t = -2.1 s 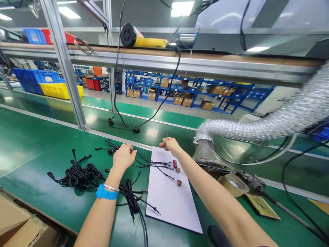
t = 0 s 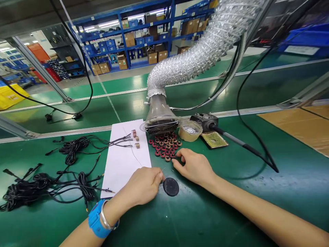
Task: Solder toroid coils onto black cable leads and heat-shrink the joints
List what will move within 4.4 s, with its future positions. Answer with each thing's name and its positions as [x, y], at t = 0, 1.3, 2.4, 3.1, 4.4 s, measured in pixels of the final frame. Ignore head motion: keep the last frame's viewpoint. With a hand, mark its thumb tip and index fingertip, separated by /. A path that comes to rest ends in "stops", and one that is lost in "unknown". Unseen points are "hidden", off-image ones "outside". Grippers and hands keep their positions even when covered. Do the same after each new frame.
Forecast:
thin silver solder wire: [122, 127] [123, 131] [125, 130] [124, 134] [135, 125]
left hand: [162, 174]/[165, 183] [168, 194]/[166, 182] [164, 180]/[166, 187] [173, 187]/[168, 198] [168, 186]/[169, 186]
right hand: [175, 160]/[178, 159] [173, 188]/[178, 187] [180, 184]/[178, 189] [182, 184]/[179, 187] [180, 185]/[181, 191]

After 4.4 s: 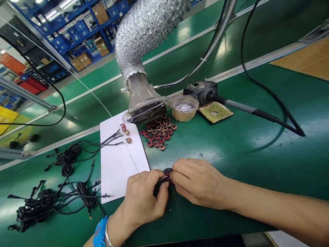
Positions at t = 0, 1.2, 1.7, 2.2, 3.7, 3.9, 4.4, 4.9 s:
soldering iron: [239, 106] hidden hidden hidden [192, 182] [190, 182] [181, 185] [186, 183]
bundled black cable: [85, 195] [85, 195] [82, 211] [76, 209] [80, 196] [81, 198] stops
thin silver solder wire: [114, 122] [14, 173] outside [98, 124] [93, 126] [93, 126] [89, 135] [94, 131]
left hand: [163, 182]/[165, 181] [58, 225]/[67, 216] outside [139, 187]/[145, 188] [157, 178]/[158, 180] [157, 179]/[160, 181] [153, 178]/[157, 177] [158, 178]/[157, 185]

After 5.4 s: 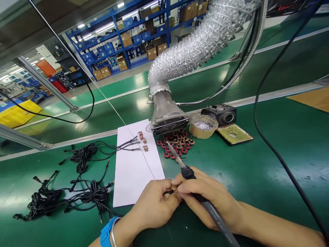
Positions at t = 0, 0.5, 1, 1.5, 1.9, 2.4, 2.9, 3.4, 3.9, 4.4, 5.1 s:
soldering iron: [206, 202] [213, 203] [209, 208] [221, 210] [282, 211] [276, 212] [272, 213] [270, 239] [276, 239] [269, 222] [211, 206]
bundled black cable: [98, 195] [98, 195] [100, 194] [102, 194] [103, 193] [106, 193] stops
thin silver solder wire: [129, 130] [126, 130] [123, 134] [124, 137] [128, 132] [131, 133] [132, 134] [132, 135] [133, 135] [132, 135] [127, 139]
left hand: [180, 196]/[180, 204] [179, 193]/[180, 199] [178, 189]/[178, 197] [180, 191]/[179, 198] [177, 186]/[178, 191] [178, 185]/[179, 190] [180, 184]/[180, 190] [180, 185]/[180, 191] [180, 185]/[180, 190] [181, 185]/[180, 192] [181, 186]/[182, 195]
right hand: [187, 193]/[181, 195] [187, 186]/[182, 187] [189, 193]/[180, 193] [198, 193]/[186, 190] [238, 196]/[225, 182] [229, 195]/[226, 192] [227, 197]/[223, 194] [227, 216]/[218, 207] [234, 217]/[222, 205] [225, 196]/[216, 183] [193, 192]/[181, 184]

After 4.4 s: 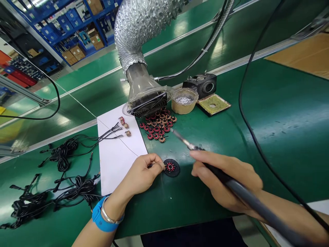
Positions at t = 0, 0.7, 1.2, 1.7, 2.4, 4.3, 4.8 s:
soldering iron: [234, 187] [188, 180] [189, 186] [183, 181] [253, 189] hidden [192, 178]
thin silver solder wire: [104, 124] [100, 130] [101, 131] [100, 131] [102, 137] stops
left hand: [162, 164]/[162, 171] [162, 165]/[164, 174] [164, 170]/[161, 180] [161, 166]/[160, 175] [164, 167]/[163, 176] [165, 167]/[165, 177] [166, 167]/[167, 178]
right hand: [198, 169]/[188, 160] [172, 169]/[159, 165] [173, 173]/[162, 174] [173, 170]/[159, 166] [215, 182]/[202, 171] unknown

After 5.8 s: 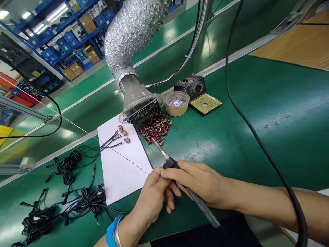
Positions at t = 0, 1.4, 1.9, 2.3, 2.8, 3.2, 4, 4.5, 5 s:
soldering iron: [191, 193] [246, 189] [249, 196] [252, 195] [247, 132] [216, 137] [195, 168] [192, 162] [197, 171]
red toroid coil: hidden [171, 169] [171, 169] [171, 169] [171, 169] [171, 169] [176, 168] [170, 172] [174, 178]
bundled black cable: [91, 200] [94, 198] [95, 197] [95, 198] [92, 201] [92, 198] [89, 202] [81, 209] [84, 207]
thin silver solder wire: [103, 144] [107, 141] [108, 142] [108, 142] [106, 139] [106, 142] [106, 129] [106, 125] [114, 125]
left hand: [171, 170]/[171, 179] [171, 166]/[170, 174] [173, 166]/[170, 174] [172, 167]/[170, 175] [168, 169]/[167, 178] [165, 177]/[165, 181] [171, 180]/[168, 171] [161, 173]/[166, 175] [165, 177]/[172, 178]
right hand: [177, 178]/[163, 174] [215, 184]/[204, 175] [218, 189]/[204, 179] [219, 186]/[206, 176] [204, 126]/[196, 116] [195, 130]/[188, 126] [181, 171]/[173, 164] [170, 166]/[169, 159] [177, 171]/[167, 168]

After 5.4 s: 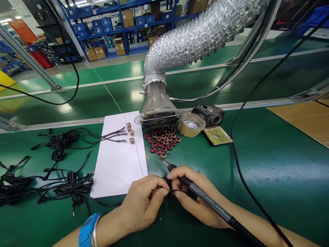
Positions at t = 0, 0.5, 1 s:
left hand: [164, 189]/[168, 192] [165, 191]/[168, 193] [167, 198]/[168, 198]

